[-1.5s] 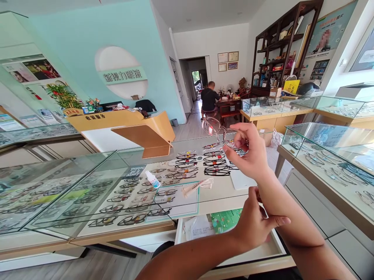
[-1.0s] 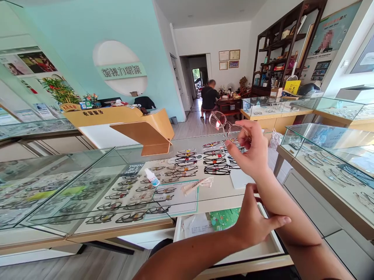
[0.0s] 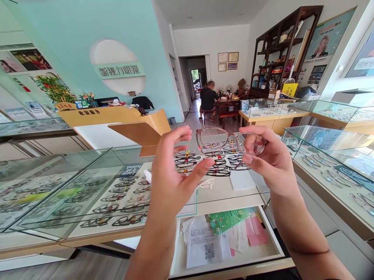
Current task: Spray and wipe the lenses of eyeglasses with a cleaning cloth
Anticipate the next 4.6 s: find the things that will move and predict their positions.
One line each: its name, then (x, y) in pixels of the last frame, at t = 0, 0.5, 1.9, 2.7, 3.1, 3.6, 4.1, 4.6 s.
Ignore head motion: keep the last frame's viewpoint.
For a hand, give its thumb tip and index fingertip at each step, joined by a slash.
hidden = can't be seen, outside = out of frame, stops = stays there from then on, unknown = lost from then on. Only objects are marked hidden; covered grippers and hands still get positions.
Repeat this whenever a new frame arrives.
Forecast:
clear pink-framed eyeglasses: (231, 141) (229, 144) (217, 138) (218, 138) (215, 137) (213, 138) (213, 141) (217, 137)
left hand: (211, 158)/(192, 133) (215, 155)/(200, 134) (208, 150)/(189, 132) (212, 148)/(192, 130) (210, 149)/(180, 135) (212, 148)/(183, 138) (211, 147)/(185, 136) (212, 148)/(186, 134)
right hand: (240, 158)/(240, 133) (240, 157)/(248, 136) (237, 148)/(241, 129) (233, 155)/(255, 132) (231, 150)/(244, 130) (228, 148)/(237, 134) (226, 147)/(234, 138) (231, 148)/(244, 132)

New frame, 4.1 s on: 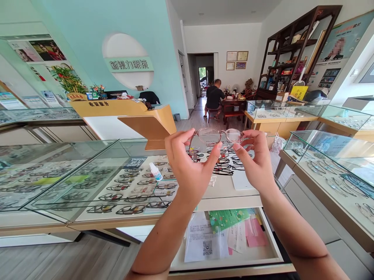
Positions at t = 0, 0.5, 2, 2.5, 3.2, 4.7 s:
right hand: (234, 145)/(242, 136) (239, 146)/(254, 131) (237, 144)/(246, 136) (238, 148)/(254, 131) (238, 145)/(244, 127) (255, 139)/(251, 138)

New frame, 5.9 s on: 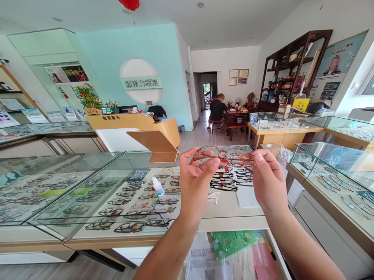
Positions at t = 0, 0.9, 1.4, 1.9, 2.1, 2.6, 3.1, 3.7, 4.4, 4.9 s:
clear pink-framed eyeglasses: (224, 157) (248, 183) (235, 175) (248, 185) stops
dark round-framed eyeglasses: hidden hidden hidden hidden hidden hidden (247, 178) (234, 173) (222, 179) (225, 179)
right hand: (257, 156)/(250, 158) (237, 180)/(233, 170) (241, 170)/(238, 170) (257, 185)/(255, 187) (257, 187)/(255, 188) (256, 184)/(254, 184) (253, 181)/(250, 181) (239, 175)/(233, 172) (228, 182)/(227, 179) (229, 178)/(228, 181)

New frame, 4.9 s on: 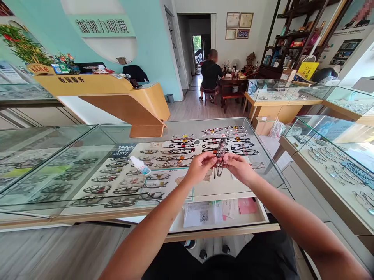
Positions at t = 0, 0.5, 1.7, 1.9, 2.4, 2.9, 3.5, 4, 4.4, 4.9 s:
dark round-framed eyeglasses: (220, 158) (220, 160) (239, 152) (253, 146) (245, 157) (220, 157) (212, 163) (221, 152) (230, 152) (231, 153)
small white spray bottle with blue label: (140, 166) (140, 166) (140, 166) (140, 166) (141, 165) (185, 159) (198, 159) (208, 166) (163, 148) (123, 158)
left hand: (218, 158)/(216, 159) (197, 147)/(199, 144) (209, 159)/(209, 146) (163, 148)/(142, 136) (149, 161)/(141, 160) (174, 143)/(189, 158) (203, 156)/(203, 162) (217, 166)/(210, 167) (169, 143)/(171, 147) (132, 159)/(125, 157)
right hand: (225, 158)/(223, 160) (223, 159)/(223, 162) (242, 154)/(241, 152) (255, 149)/(253, 149) (253, 157)/(252, 154) (221, 159)/(222, 159) (209, 167)/(211, 167) (223, 153)/(223, 156) (232, 149)/(228, 151) (233, 148)/(230, 151)

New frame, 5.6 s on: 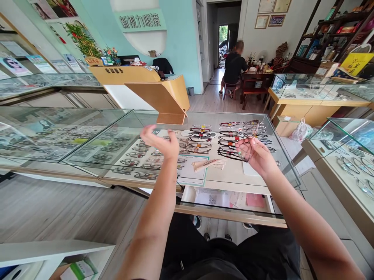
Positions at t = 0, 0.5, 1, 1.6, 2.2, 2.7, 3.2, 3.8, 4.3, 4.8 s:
dark round-framed eyeglasses: (247, 142) (249, 140) (247, 142) (248, 152) (247, 149) (245, 136) (266, 91) (261, 108) (270, 116) (275, 118)
beige cleaning cloth: (209, 164) (226, 167) (239, 179) (231, 188) (228, 182) (225, 150) (268, 109) (260, 133) (269, 152) (288, 161)
left hand: (170, 133)/(164, 127) (225, 164)/(228, 166) (241, 174)/(241, 176) (240, 170)/(234, 168) (233, 167)/(228, 159) (231, 125)/(238, 125) (250, 108)/(247, 99) (262, 141)/(252, 131) (281, 155)/(264, 149) (300, 151)/(274, 141)
right hand: (250, 140)/(247, 142) (252, 139)/(249, 142) (250, 142)/(247, 144) (250, 152)/(249, 155) (252, 150)/(250, 153) (247, 134)/(244, 139) (270, 94)/(261, 106) (274, 108)/(261, 119) (284, 117)/(265, 125) (292, 121)/(270, 135)

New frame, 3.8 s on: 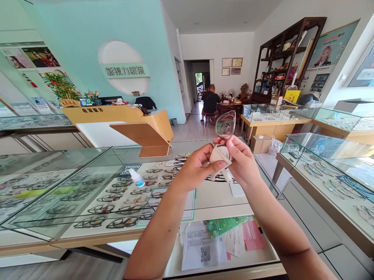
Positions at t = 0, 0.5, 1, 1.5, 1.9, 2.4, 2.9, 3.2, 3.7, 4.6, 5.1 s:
dark round-framed eyeglasses: (223, 140) (227, 145) (228, 147) (228, 148) (223, 151) (228, 151) (213, 167) (215, 165) (215, 163) (218, 163) (211, 167)
beige cleaning cloth: (220, 158) (224, 171) (226, 174) (221, 177) (214, 179) (214, 192) (195, 176) (204, 174) (206, 170) (208, 170) (203, 176)
left hand: (228, 162)/(223, 156) (238, 170)/(232, 167) (242, 165)/(234, 161) (231, 171)/(234, 166) (234, 171)/(227, 161) (213, 157)/(217, 173) (189, 146)/(201, 156) (204, 153)/(206, 161) (216, 166)/(212, 156) (209, 158)/(208, 158) (203, 145)/(202, 161)
right hand: (229, 140)/(225, 147) (232, 146)/(227, 151) (233, 149)/(229, 157) (233, 149)/(231, 155) (226, 154)/(225, 163) (232, 153)/(229, 160) (211, 167)/(216, 172) (214, 164)/(218, 169) (214, 163)/(217, 169) (219, 161)/(221, 167) (210, 167)/(212, 172)

